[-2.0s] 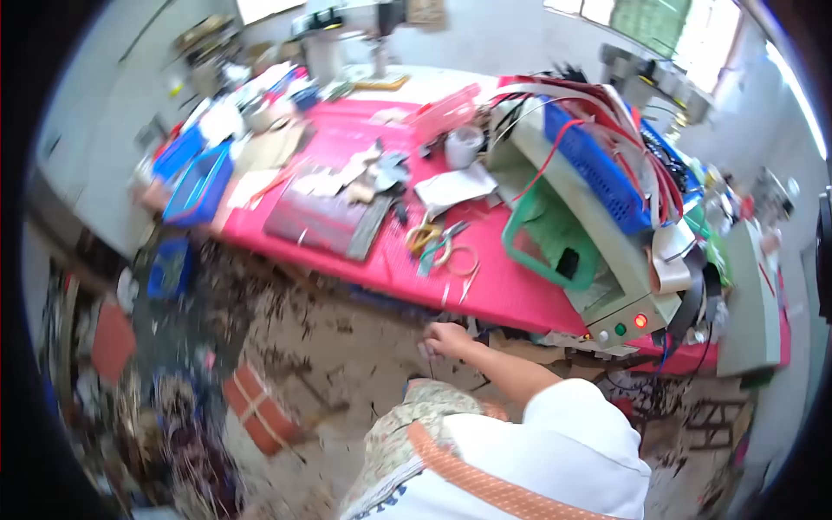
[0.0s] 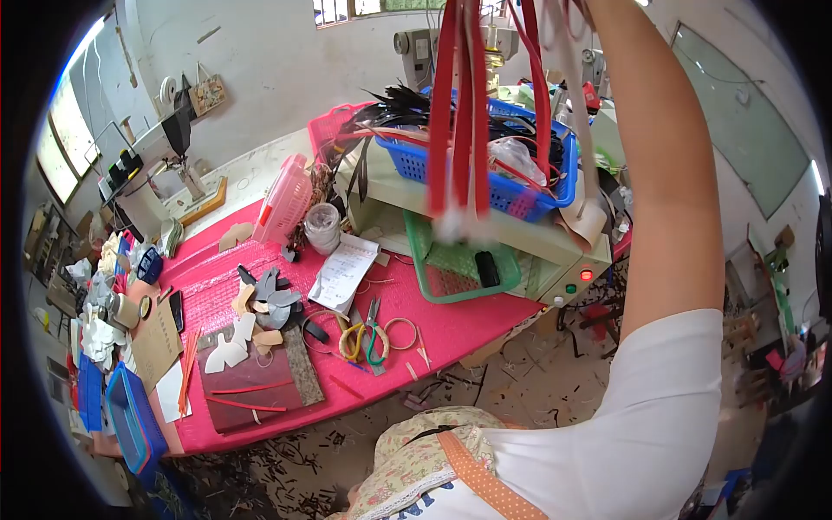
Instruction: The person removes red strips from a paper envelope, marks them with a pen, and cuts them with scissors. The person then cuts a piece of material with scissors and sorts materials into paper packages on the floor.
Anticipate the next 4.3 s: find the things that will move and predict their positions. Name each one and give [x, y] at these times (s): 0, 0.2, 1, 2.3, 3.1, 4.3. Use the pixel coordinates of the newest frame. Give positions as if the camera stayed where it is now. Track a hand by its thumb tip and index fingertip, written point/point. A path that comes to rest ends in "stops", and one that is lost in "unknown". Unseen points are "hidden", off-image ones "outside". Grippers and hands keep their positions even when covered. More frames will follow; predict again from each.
bundle of red and white straps: hidden [502, 29] [546, 129] stops
stack of blue rectangular baskets: [134, 419] [134, 419] [134, 419] [128, 452] [137, 414] [137, 414]
pair of red strips: [250, 396] [250, 396] [250, 396] [231, 393] [193, 406] [531, 433]

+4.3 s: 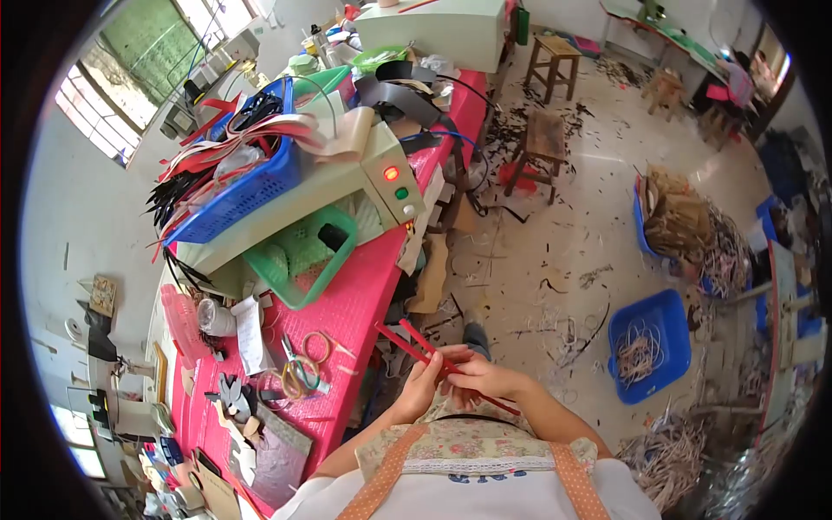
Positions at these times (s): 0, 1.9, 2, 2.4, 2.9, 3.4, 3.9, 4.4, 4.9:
pair of red strips: [442, 367] [397, 66] [407, 70] [412, 98] [412, 123] [428, 141] [429, 144] [401, 109] [434, 129]
small beige leather piece: hidden [383, 30] [404, 44] [411, 76] [418, 65] [418, 65] [418, 65] [418, 65] hidden
round green basket of white pieces: [381, 60] [381, 60] [381, 60] [381, 60] [379, 58] [341, 18] [361, 56] stops
bunch of dark grey leather scraps: [400, 94] [400, 94] [400, 94] [400, 94] [400, 94] [400, 94] [400, 94] [385, 93] [389, 134]
left hand: [436, 351]/[461, 349] [396, 49]/[394, 51] [404, 53]/[403, 58] [413, 80]/[409, 87] [418, 105]/[409, 111] [428, 124]/[424, 128] [432, 128]/[429, 132] [402, 89]/[397, 99] [395, 114]/[397, 120]
right hand: [449, 376]/[449, 392] [390, 21]/[386, 25] [403, 39]/[398, 46] [412, 53]/[414, 53] [397, 52]/[401, 62] [362, 18]/[359, 24] [376, 52]/[378, 62] [401, 72]/[385, 64] [416, 93]/[402, 88]

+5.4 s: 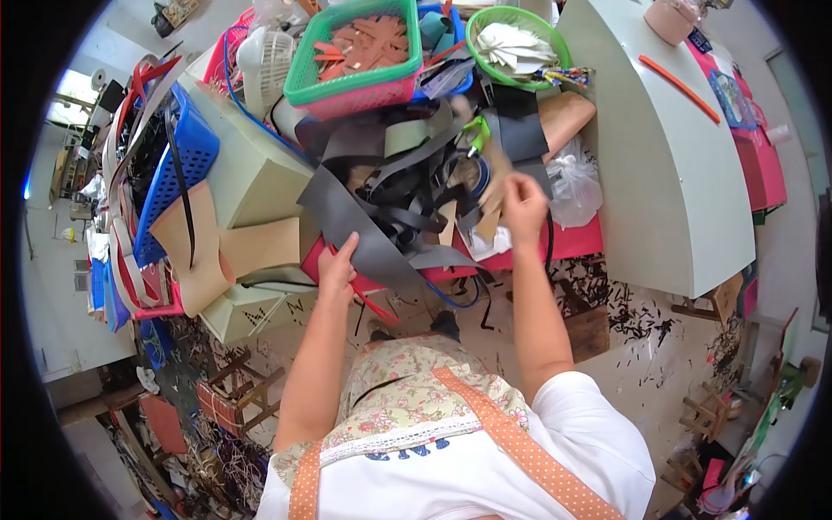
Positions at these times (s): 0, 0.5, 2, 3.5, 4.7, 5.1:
pair of red strips: [367, 302] hidden [303, 465] [256, 311] [266, 318] [263, 315]
left hand: [355, 236]/[348, 236] [359, 198]/[351, 185] [297, 459]/[303, 459] [252, 305]/[254, 303] [263, 314]/[265, 312] [260, 310]/[262, 309]
right hand: [505, 183]/[507, 178] [541, 213]/[550, 201] [375, 414]/[380, 409] [295, 293]/[295, 286] [265, 223]/[266, 218] [219, 221]/[220, 216]

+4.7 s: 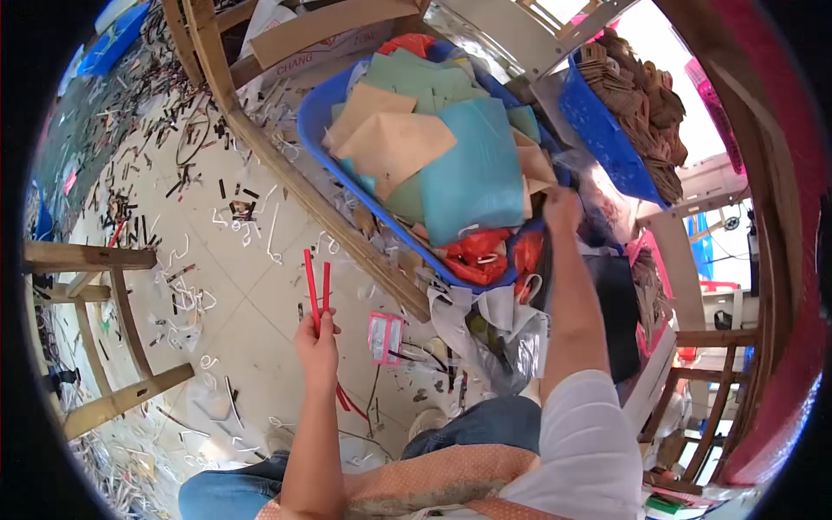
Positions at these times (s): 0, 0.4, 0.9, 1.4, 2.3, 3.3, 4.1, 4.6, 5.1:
pair of red strips: [322, 331] [335, 325] [333, 336] [393, 387] [260, 368] hidden hidden hidden hidden
large tan leather sheet: [533, 169] [601, 158] [616, 143] [509, 291] [399, 348] hidden hidden hidden hidden
left hand: [326, 313]/[332, 312] [343, 310]/[349, 308] [351, 317]/[349, 310] [400, 324]/[408, 338] [291, 377]/[283, 358] unknown
right hand: [551, 192]/[554, 187] [688, 135]/[692, 137] [663, 64]/[665, 59] [416, 366]/[408, 355] [575, 159]/[579, 162] unknown

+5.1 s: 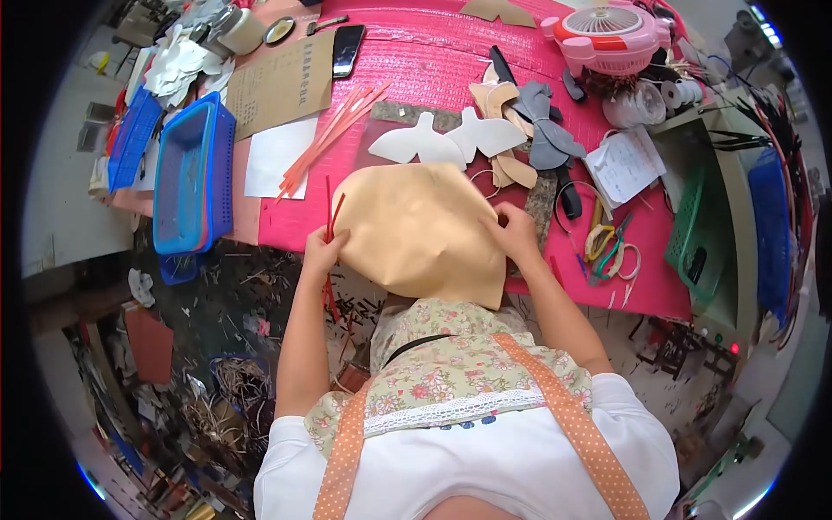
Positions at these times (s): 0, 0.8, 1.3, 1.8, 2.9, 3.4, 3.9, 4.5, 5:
pair of red strips: [330, 247] [401, 216] [460, 187] [452, 183] [467, 187] [453, 186] [451, 185] [454, 218] [570, 302]
large tan leather sheet: [419, 231] [449, 213] [449, 213] [449, 213] [449, 213] [449, 213] [449, 213] [449, 213] [459, 215]
left hand: [346, 231]/[345, 230] [395, 234]/[397, 222] [383, 192]/[374, 165] [427, 218]/[413, 177] [408, 207]/[397, 170] [398, 211]/[384, 177] [399, 205]/[382, 169] [485, 191]/[497, 206] [518, 174]/[522, 156]
right hand: [484, 222]/[495, 206] [429, 222]/[419, 223] [504, 193]/[500, 200] [486, 184]/[486, 189] [522, 203]/[543, 199] [517, 205]/[536, 202] [532, 204]/[537, 202] [494, 160]/[489, 155] [555, 256]/[553, 258]

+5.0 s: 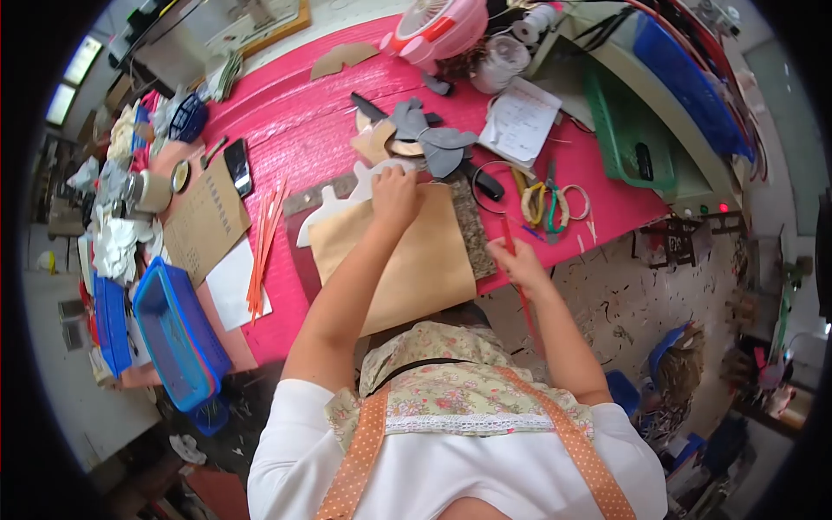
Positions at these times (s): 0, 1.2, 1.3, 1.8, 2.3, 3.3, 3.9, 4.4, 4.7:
pair of red strips: [519, 279] [424, 232] [420, 229] [406, 239] [419, 226] [315, 217] stops
large tan leather sheet: [397, 257] [427, 288] [427, 288] [427, 288] [437, 281] [436, 266] [476, 301] [470, 206] [443, 208]
yellow and green scissors: [543, 203] [543, 203] [543, 203] [543, 203] [542, 200] [523, 285] [541, 280] [582, 96] [491, 145]
left hand: [421, 196]/[415, 178] [338, 293]/[324, 289] [334, 295]/[323, 291] [374, 303]/[347, 278] [367, 268]/[358, 261] [370, 269]/[350, 260] [459, 320]/[459, 303] [396, 275]/[390, 267] [410, 281]/[412, 280]
right hand: [491, 245]/[492, 247] [353, 276]/[370, 272] [355, 279]/[367, 273] [405, 244]/[415, 235] [539, 212]/[559, 203] [507, 290]/[515, 288] [522, 285]/[535, 282] [576, 113]/[593, 95] [486, 170]/[493, 154]

